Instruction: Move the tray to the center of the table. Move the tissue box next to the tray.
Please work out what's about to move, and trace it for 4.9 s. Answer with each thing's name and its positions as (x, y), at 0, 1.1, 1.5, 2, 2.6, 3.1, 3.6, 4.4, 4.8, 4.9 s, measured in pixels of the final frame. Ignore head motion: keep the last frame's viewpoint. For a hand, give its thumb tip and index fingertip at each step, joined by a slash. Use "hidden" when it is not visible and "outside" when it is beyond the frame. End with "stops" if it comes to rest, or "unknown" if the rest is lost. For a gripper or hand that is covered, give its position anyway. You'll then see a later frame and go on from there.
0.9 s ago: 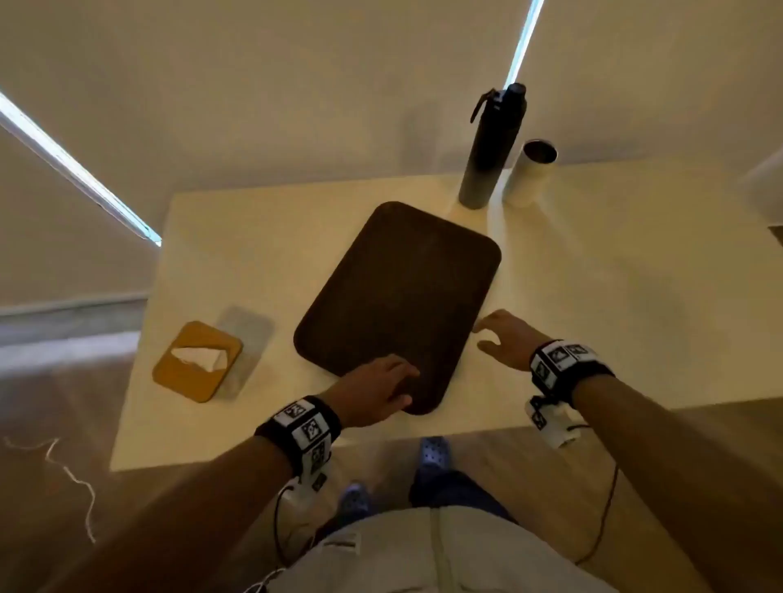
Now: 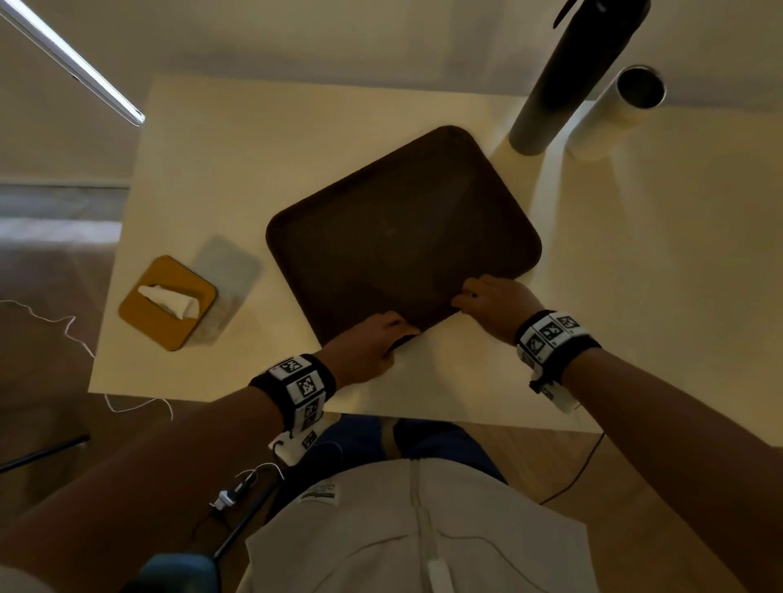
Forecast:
dark brown tray: (403, 242) (381, 231) (380, 200) (372, 174) stops
tissue box with wooden lid: (168, 302) (168, 302) (168, 302) (168, 302) (168, 302) (168, 302) (168, 302) (165, 288) (154, 158) (159, 133)
left hand: (392, 353)/(416, 329) (308, 312)/(267, 271) (302, 276)/(265, 240) (291, 247)/(261, 218) (293, 249)/(261, 218) (267, 272)/(238, 229) (156, 366)/(124, 297) (128, 331)/(139, 256) (114, 196)/(130, 131) (121, 171)/(136, 108)
right hand: (478, 309)/(456, 298) (467, 310)/(507, 278) (458, 281)/(499, 252) (449, 257)/(489, 228) (449, 257)/(489, 227) (403, 258)/(414, 217) (237, 329)/(232, 282) (178, 326)/(204, 262) (170, 199)/(194, 138) (174, 174)/(199, 114)

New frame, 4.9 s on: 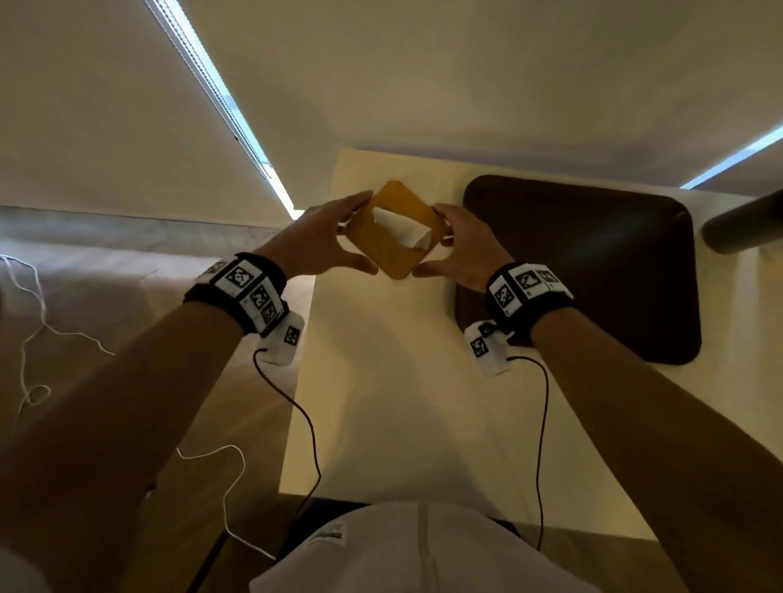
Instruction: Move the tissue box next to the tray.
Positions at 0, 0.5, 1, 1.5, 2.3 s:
tissue box with wooden lid: (396, 229) (398, 196) (400, 196) (395, 191) (396, 185)
left hand: (376, 274)/(372, 201) (380, 232)/(377, 170) (374, 237)/(377, 166) (378, 232)/(375, 167) (384, 228)/(370, 165)
right hand: (414, 273)/(433, 209) (412, 236)/(431, 180) (400, 247)/(456, 189) (392, 237)/(444, 181) (409, 229)/(437, 166)

